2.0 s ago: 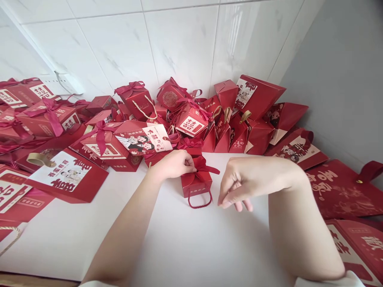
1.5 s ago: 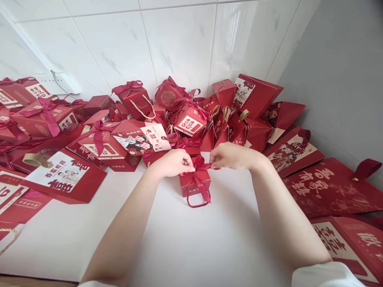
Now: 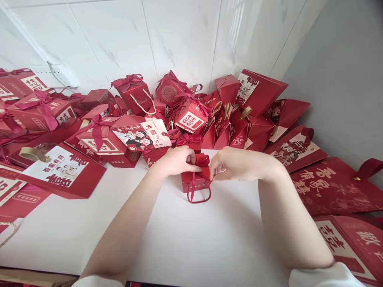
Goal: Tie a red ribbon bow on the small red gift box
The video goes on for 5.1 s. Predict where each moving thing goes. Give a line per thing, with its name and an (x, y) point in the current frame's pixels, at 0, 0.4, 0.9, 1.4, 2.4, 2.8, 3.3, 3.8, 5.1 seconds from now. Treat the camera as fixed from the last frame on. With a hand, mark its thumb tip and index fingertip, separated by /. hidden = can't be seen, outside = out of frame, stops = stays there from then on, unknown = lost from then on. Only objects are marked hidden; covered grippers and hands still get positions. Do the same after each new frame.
small red gift box with cord handles: (196, 175) (196, 176) (196, 175) (192, 174) (188, 178) (192, 180) (193, 181) (194, 183) (190, 174)
red satin ribbon: (197, 166) (199, 164) (198, 164) (191, 166) (192, 171) (196, 174) (196, 175) (199, 176) (194, 163)
left hand: (203, 171)/(192, 165) (200, 163)/(193, 165) (189, 166)/(180, 168) (188, 158)/(173, 166) (190, 171)/(169, 168) (198, 171)/(175, 171) (195, 174)/(174, 168) (199, 174)/(176, 165) (191, 160)/(176, 165)
right hand: (216, 180)/(211, 184) (209, 153)/(206, 151) (200, 148)/(201, 150) (201, 161)/(195, 159) (198, 165)/(202, 167) (197, 167)/(205, 168) (201, 173)/(208, 173) (207, 179)/(210, 178) (201, 159)/(198, 159)

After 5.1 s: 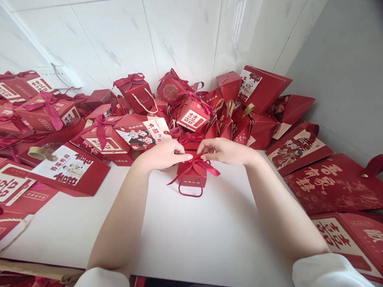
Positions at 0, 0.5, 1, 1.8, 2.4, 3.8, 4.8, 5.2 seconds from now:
left hand: (193, 158)/(178, 163) (187, 156)/(181, 162) (185, 153)/(173, 159) (194, 166)/(177, 162) (193, 160)/(190, 162) (192, 163)/(190, 163) (193, 164)/(186, 164) (194, 164)/(186, 160)
right hand: (203, 157)/(200, 157) (199, 162)/(191, 162) (210, 169)/(205, 173) (207, 171)/(203, 170) (208, 169)/(222, 172) (201, 151)/(210, 156) (204, 164)/(190, 150) (209, 166)/(188, 153)

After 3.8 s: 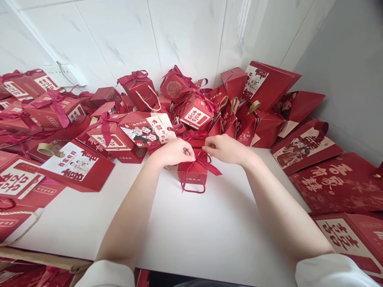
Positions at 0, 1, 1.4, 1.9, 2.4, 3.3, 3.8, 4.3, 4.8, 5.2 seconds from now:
small red gift box with cord handles: (193, 169) (193, 170) (193, 170) (194, 170) (193, 170) (194, 170) (194, 170) (195, 169) (197, 168) (201, 169)
left hand: (195, 160)/(193, 161) (196, 161)/(189, 161) (197, 161)/(189, 157) (196, 161)/(191, 159) (197, 160)/(189, 160) (193, 162)/(190, 159) (193, 159)/(186, 157) (193, 158)/(177, 161) (200, 150)/(193, 155) (201, 157)/(193, 162)
right hand: (204, 149)/(213, 154) (208, 162)/(194, 147) (213, 164)/(191, 150) (214, 165)/(190, 152) (215, 167)/(195, 152) (213, 165)/(210, 164) (211, 164)/(199, 160) (210, 163)/(210, 159) (213, 162)/(213, 160) (214, 158)/(206, 145)

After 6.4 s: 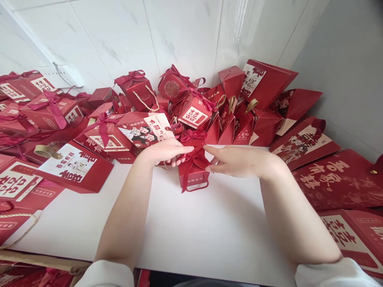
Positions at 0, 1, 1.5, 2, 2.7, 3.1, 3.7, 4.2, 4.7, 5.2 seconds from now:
small red gift box with cord handles: (194, 169) (194, 168) (194, 169) (193, 169) (195, 169) (197, 170) (196, 173) (196, 172) (199, 172) (211, 166)
red satin ribbon: (194, 157) (195, 159) (194, 158) (194, 159) (195, 159) (198, 159) (199, 163) (198, 162) (202, 162) (210, 144)
left hand: (197, 150)/(180, 162) (193, 145)/(187, 152) (192, 150)/(186, 157) (192, 160)/(191, 157) (191, 152)/(188, 156) (199, 157)/(195, 157) (198, 164)/(197, 165) (195, 161)/(193, 149) (193, 179)/(206, 145) (207, 156)/(204, 129)
right hand: (209, 166)/(202, 152) (210, 144)/(203, 142) (197, 149)/(203, 151) (203, 154)/(195, 152) (201, 150)/(202, 150) (200, 147)/(198, 148) (196, 143)/(193, 140) (205, 140)/(199, 135) (215, 132)/(209, 122) (226, 171)/(222, 145)

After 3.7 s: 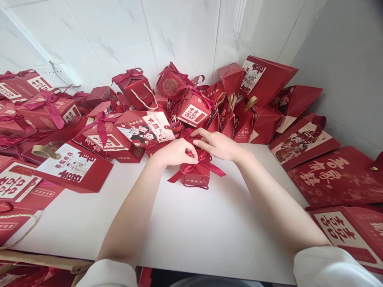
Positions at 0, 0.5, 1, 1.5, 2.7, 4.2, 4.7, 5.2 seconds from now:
small red gift box with cord handles: (196, 171) (196, 171) (199, 171) (210, 164) (224, 155) (225, 156) (222, 156) (222, 156)
red satin ribbon: (199, 162) (197, 160) (201, 161) (209, 142) (224, 138) stops
left hand: (197, 163)/(197, 164) (194, 160)/(192, 147) (193, 178)/(205, 144) (206, 154)/(203, 128) (210, 154)/(214, 143) (212, 153)/(215, 141) (215, 157)/(217, 146) (215, 157)/(216, 145)
right hand: (196, 142)/(192, 139) (204, 138)/(198, 133) (214, 130)/(208, 120) (225, 169)/(222, 143) (240, 149)/(223, 146) (242, 149)/(228, 144) (238, 154)/(234, 144) (237, 153)/(233, 144)

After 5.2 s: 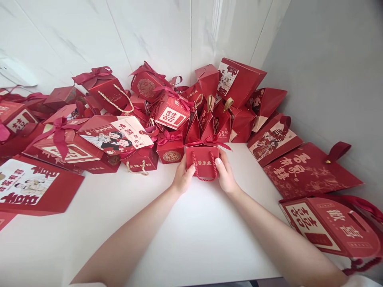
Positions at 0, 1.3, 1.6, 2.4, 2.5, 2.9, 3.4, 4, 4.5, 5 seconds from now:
left hand: (195, 162)/(197, 149) (195, 164)/(196, 150) (198, 164)/(199, 151) (194, 161)/(195, 147) (192, 161)/(196, 149) (189, 155)/(192, 149) (190, 158)/(198, 150) (191, 160)/(199, 149) (195, 159)/(198, 150) (196, 161)/(197, 149)
right hand: (215, 158)/(213, 148) (216, 158)/(214, 147) (215, 159)/(215, 146) (219, 155)/(209, 148) (225, 156)/(211, 146) (227, 153)/(210, 145) (227, 156)/(218, 142) (226, 154)/(215, 144) (225, 154)/(213, 145) (223, 156)/(213, 147)

